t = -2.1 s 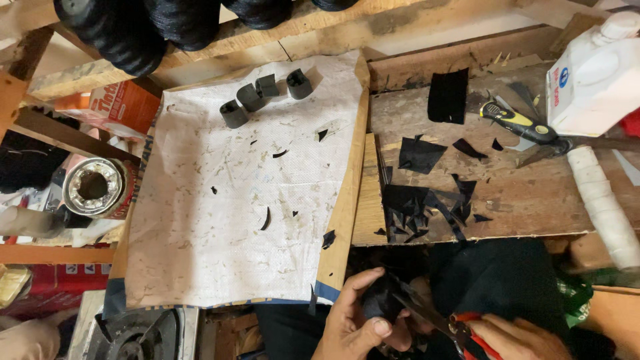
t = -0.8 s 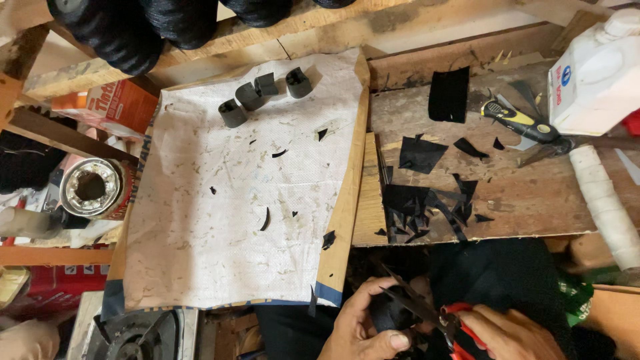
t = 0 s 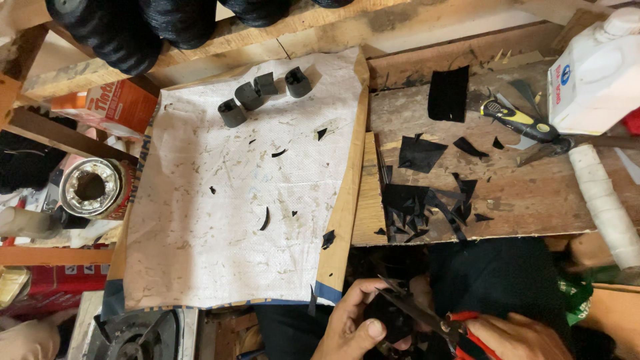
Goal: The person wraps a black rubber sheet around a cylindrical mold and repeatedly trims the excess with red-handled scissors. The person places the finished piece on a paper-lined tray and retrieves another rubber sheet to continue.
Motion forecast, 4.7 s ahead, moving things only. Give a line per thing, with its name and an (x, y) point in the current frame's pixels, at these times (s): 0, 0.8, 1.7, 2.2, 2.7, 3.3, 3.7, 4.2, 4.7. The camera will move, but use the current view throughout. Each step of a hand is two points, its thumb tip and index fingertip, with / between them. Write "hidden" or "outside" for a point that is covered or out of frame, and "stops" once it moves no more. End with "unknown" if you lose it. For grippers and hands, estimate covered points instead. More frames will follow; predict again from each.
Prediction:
red-handled scissors: (446, 327) (443, 325) (443, 319) (444, 315) (441, 316) (450, 310) (450, 311) (464, 299) (460, 216)
mold wrapped in black rubber sheet: (387, 313) (388, 313) (381, 309) (389, 310) (395, 313) (386, 311) (384, 309) (373, 291) (368, 274)
left hand: (376, 317)/(389, 289) (381, 315)/(389, 288) (363, 307)/(383, 285) (385, 317)/(388, 285) (391, 321)/(395, 292) (367, 306)/(388, 285) (355, 305)/(386, 280) (348, 288)/(379, 259) (353, 272)/(374, 242)
right hand: (470, 351)/(461, 321) (473, 347)/(460, 310) (463, 347)/(460, 317) (455, 352)/(459, 311) (447, 355)/(449, 313) (454, 356)/(460, 314) (457, 352)/(457, 303) (465, 342)/(472, 287) (468, 249)/(479, 223)

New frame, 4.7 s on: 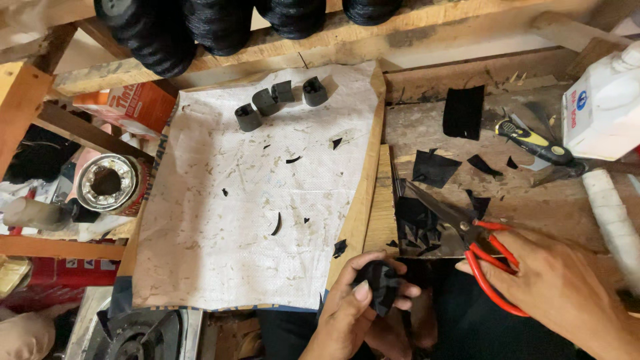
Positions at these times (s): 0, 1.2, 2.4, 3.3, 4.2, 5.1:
red-handled scissors: (470, 232) (469, 290) (452, 305) (483, 246) (486, 203) (486, 203)
mold wrapped in black rubber sheet: (378, 285) (404, 296) (389, 288) (386, 289) (407, 302) (411, 304)
left hand: (364, 282)/(384, 253) (418, 314)/(402, 269) (408, 302)/(379, 260) (397, 306)/(387, 265) (426, 319)/(398, 266) (427, 329)/(403, 276)
right hand: (478, 265)/(489, 240) (446, 321)/(453, 289) (454, 346)/(465, 293) (479, 276)/(501, 259) (436, 315)/(444, 295) (430, 329)/(437, 327)

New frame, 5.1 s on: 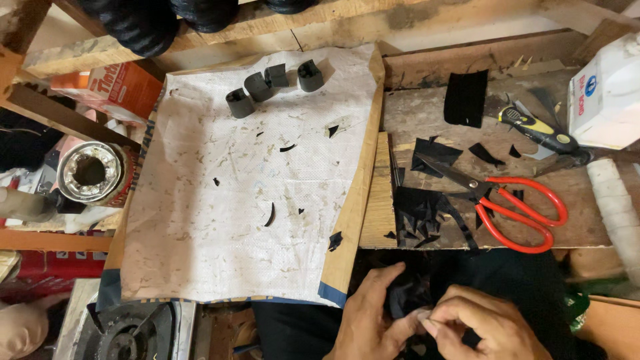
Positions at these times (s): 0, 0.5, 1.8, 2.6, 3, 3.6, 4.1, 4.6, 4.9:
mold wrapped in black rubber sheet: (408, 295) (406, 300) (413, 309) (406, 304) (415, 306) (412, 311) (415, 314) (414, 317) (398, 304)
left hand: (424, 319)/(400, 267) (427, 322)/(405, 266) (430, 338)/(423, 290) (405, 322)/(401, 281) (417, 319)/(413, 279) (413, 324)/(423, 295) (416, 333)/(416, 280) (418, 340)/(409, 279) (409, 328)/(397, 272)
right hand: (426, 319)/(433, 317) (447, 319)/(432, 291) (446, 325)/(444, 319) (429, 324)/(431, 309) (444, 330)/(441, 319) (450, 320)/(445, 306) (441, 312)/(421, 292) (457, 303)/(437, 282) (519, 220)/(533, 196)

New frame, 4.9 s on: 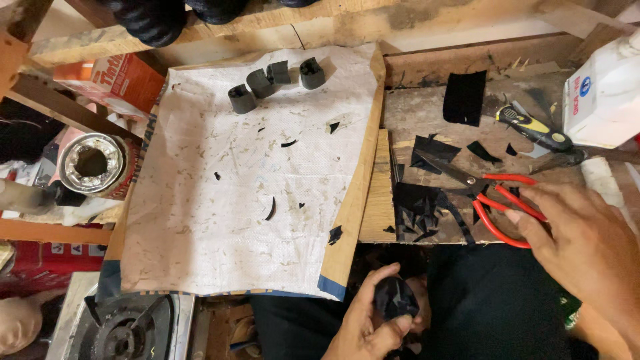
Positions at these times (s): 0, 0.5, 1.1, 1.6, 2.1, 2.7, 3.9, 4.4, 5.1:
red-handled scissors: (484, 188) (488, 197) (473, 309) (467, 311) (468, 320) (463, 315) (449, 304) (460, 296) (440, 302)
mold wrapped in black rubber sheet: (396, 299) (385, 288) (387, 281) (383, 284) (384, 290) (386, 290) (387, 292) (397, 291) (389, 291)
left hand: (406, 322)/(395, 269) (394, 310)/(383, 260) (402, 300)/(386, 249) (402, 301)/(387, 254) (398, 311)/(391, 262) (399, 311)/(393, 264) (398, 310)/(391, 265) (405, 314)/(401, 268) (401, 307)/(385, 258)
right hand: (515, 217)/(529, 194) (509, 230)/(516, 204) (483, 349)/(493, 292) (491, 351)/(498, 298) (493, 352)/(495, 308) (479, 351)/(478, 303) (468, 340)/(471, 291) (462, 330)/(469, 290) (447, 343)/(449, 292)

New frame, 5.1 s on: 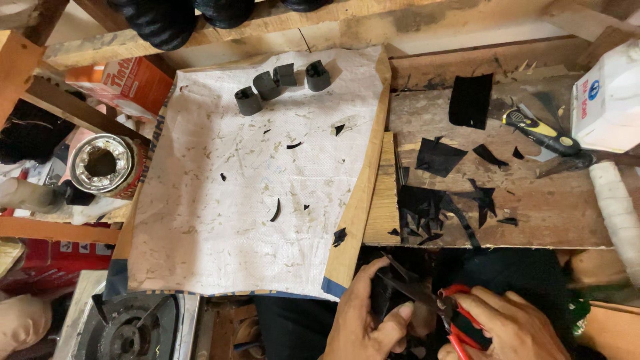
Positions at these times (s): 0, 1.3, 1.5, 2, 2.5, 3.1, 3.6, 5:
red-handled scissors: (445, 306) (515, 213) (499, 199) (503, 195) stops
mold wrapped in black rubber sheet: (393, 294) (392, 293) (395, 293) (420, 312) (423, 325) (421, 330) (424, 336) (419, 316)
left hand: (405, 310)/(390, 261) (404, 314)/(387, 263) (407, 317)/(390, 266) (426, 334)/(427, 283) (433, 345)/(434, 292) (410, 318)/(429, 309) (414, 316)/(432, 310) (407, 309)/(422, 287)
right hand: (451, 348)/(454, 296) (519, 243)/(541, 220) (518, 232)/(531, 210) (451, 294)/(434, 277) (433, 312)/(420, 302) (439, 310)/(417, 301) (431, 327)/(413, 310) (439, 316)/(419, 294)

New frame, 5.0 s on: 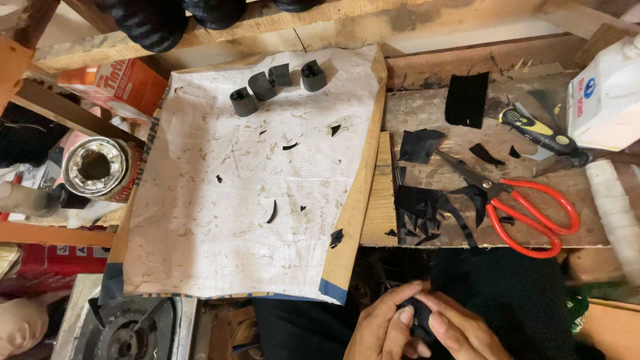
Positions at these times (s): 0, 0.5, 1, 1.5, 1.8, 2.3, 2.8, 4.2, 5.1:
mold wrapped in black rubber sheet: (417, 316) (416, 320) (414, 319) (415, 320) (417, 325) (419, 328) stops
left hand: (405, 309)/(419, 287) (420, 327)/(425, 294) (412, 320)/(414, 285) (418, 322)/(417, 286) (432, 341)/(420, 290) (438, 353)/(416, 293) stops
right hand: (437, 315)/(417, 293) (444, 311)/(425, 296) (428, 316)/(416, 293) (431, 313)/(419, 294) (429, 312)/(418, 299) (431, 311)/(422, 304) stops

